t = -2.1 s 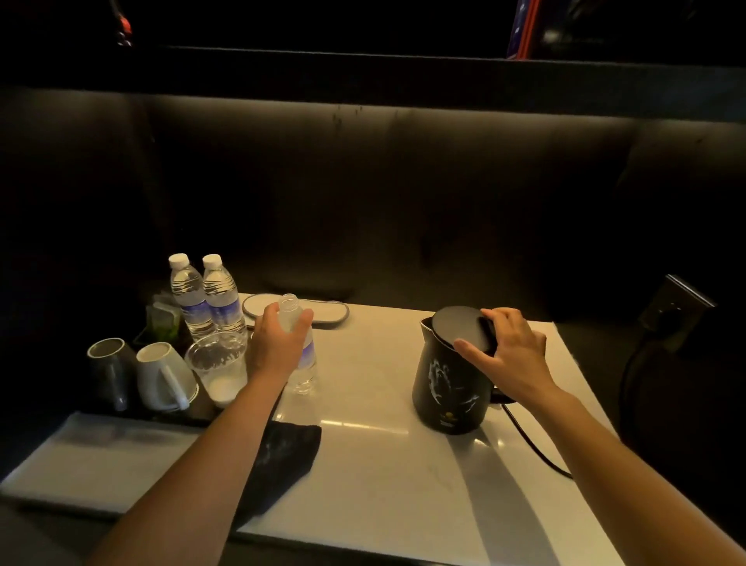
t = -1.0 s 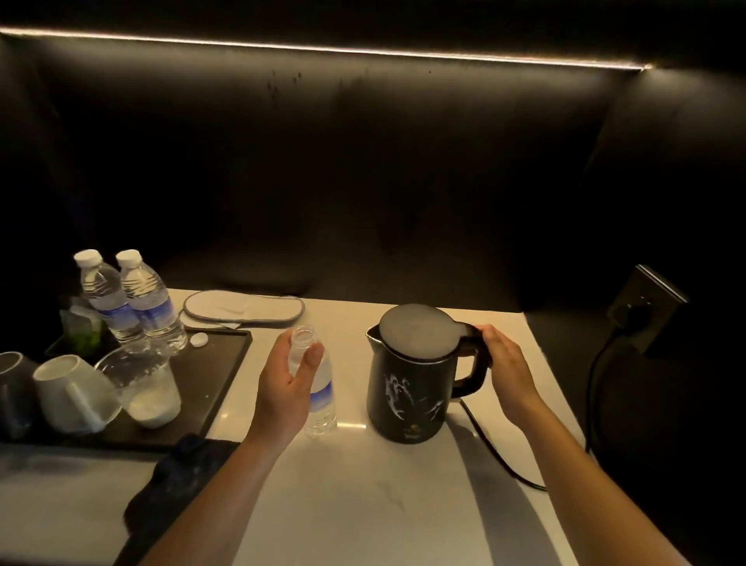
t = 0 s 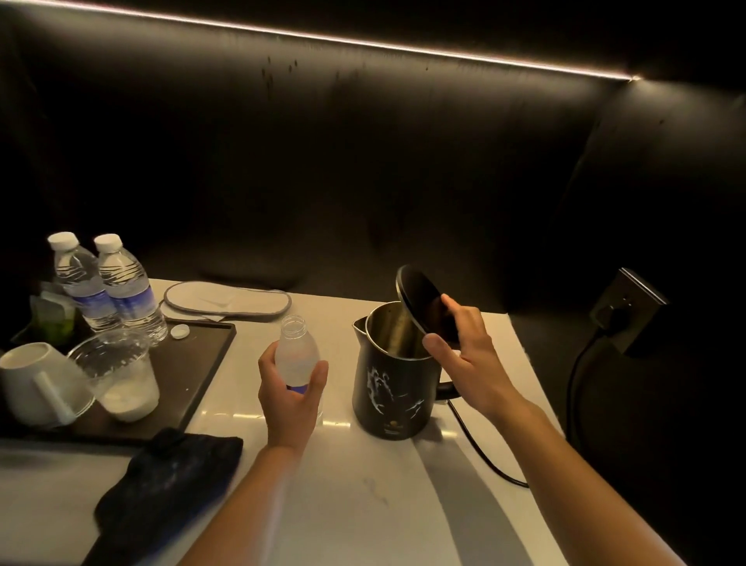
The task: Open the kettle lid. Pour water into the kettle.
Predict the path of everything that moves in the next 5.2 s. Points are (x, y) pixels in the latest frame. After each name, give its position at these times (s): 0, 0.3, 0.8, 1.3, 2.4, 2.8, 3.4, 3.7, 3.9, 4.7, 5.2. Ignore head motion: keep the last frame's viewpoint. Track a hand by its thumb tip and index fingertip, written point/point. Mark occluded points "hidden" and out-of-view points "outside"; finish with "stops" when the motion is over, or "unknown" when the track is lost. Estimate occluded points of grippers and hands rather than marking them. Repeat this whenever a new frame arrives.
clear water bottle with blue label: (298, 369) (296, 366) (299, 347) (313, 351) (307, 321) (311, 319) (312, 319) (311, 327) (310, 337) (297, 346) (284, 346)
left hand: (325, 359)/(284, 339) (323, 359)/(282, 339) (323, 340)/(315, 306) (350, 357)/(351, 320) (345, 339)/(341, 303) (346, 338)/(345, 301) (347, 337)/(347, 301) (346, 341)/(346, 309) (350, 344)/(347, 310) (317, 332)/(285, 306) (306, 342)/(267, 311)
right hand: (421, 336)/(436, 298) (462, 320)/(449, 299) (476, 312)/(448, 303) (474, 312)/(451, 300) stops

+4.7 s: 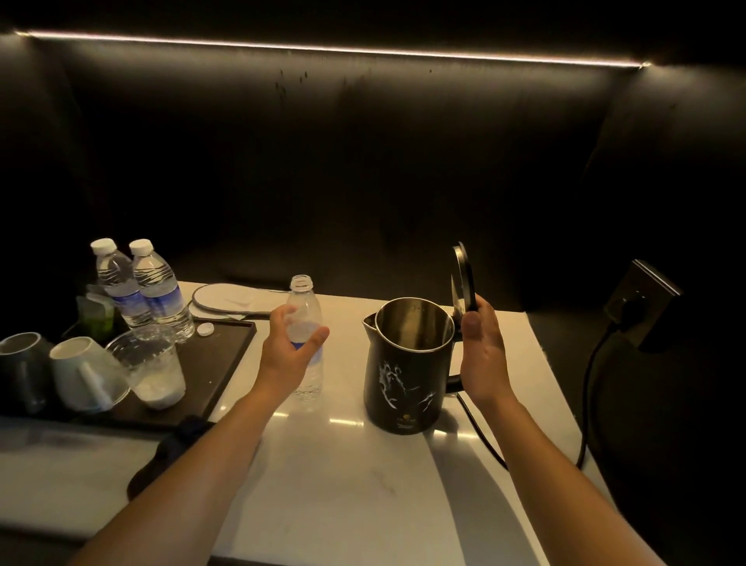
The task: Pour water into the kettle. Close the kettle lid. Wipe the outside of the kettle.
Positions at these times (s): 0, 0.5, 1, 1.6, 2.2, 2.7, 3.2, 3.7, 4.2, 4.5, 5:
clear water bottle with blue label: (305, 338) (294, 339) stops
black electric kettle with hinged lid: (408, 366) (407, 367) (408, 367) (405, 363) (389, 380) (406, 365) stops
dark cleaning cloth: (173, 457) (173, 457) (173, 457) (173, 457) (173, 457) (160, 480) (179, 487) (282, 365) (320, 366) (289, 325) (321, 348)
left hand: (327, 327)/(297, 303) (318, 337)/(280, 308) (364, 354)/(351, 340) (383, 334)/(379, 317) (312, 379)/(306, 364) (243, 445)/(234, 431) (235, 464)/(240, 444) (396, 354)/(387, 322) (365, 374)/(364, 359) (389, 346)/(372, 326) (359, 345)/(382, 352)
right hand: (468, 306)/(456, 295) (469, 308)/(456, 296) (478, 290)/(462, 272) (404, 326)/(417, 284) (407, 323)/(408, 307) (448, 308)/(438, 326) (449, 317)/(437, 329) (449, 324)/(439, 333) (448, 322)/(439, 343) (451, 321)/(437, 340) (449, 316)/(442, 347)

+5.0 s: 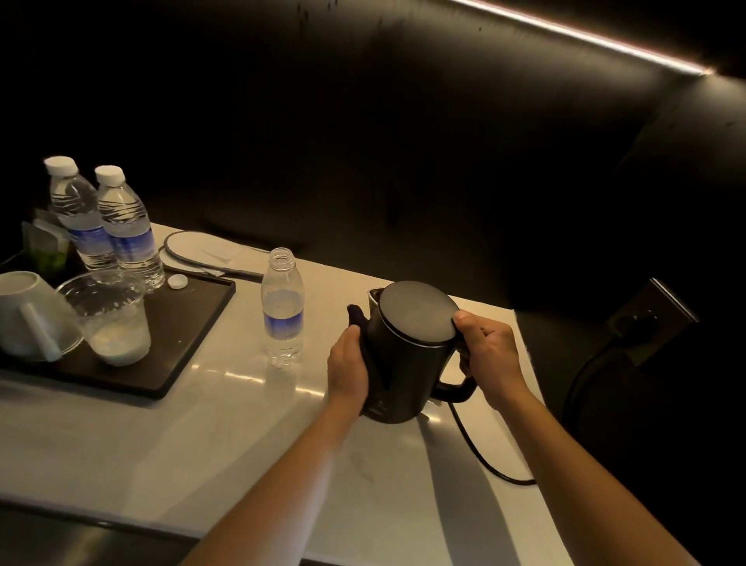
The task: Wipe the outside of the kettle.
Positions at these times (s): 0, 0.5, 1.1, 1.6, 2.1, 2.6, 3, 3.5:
dark cleaning cloth: (361, 344) (356, 356) (361, 335) (369, 372) (382, 383) (319, 447) (186, 445) (152, 437)
left hand: (355, 326)/(377, 335) (376, 300)/(393, 320) (393, 298)/(403, 317) (359, 328)/(385, 338) (350, 365)/(357, 353) (274, 389)/(289, 395) (223, 431)/(230, 406) (232, 429)/(232, 387)
right hand: (459, 309)/(450, 341) (459, 307)/(449, 334) (459, 306)/(451, 338) (460, 310)/(446, 325) (463, 318)/(446, 340) (463, 317)/(445, 331) (465, 316)/(448, 326) (472, 312)/(459, 326)

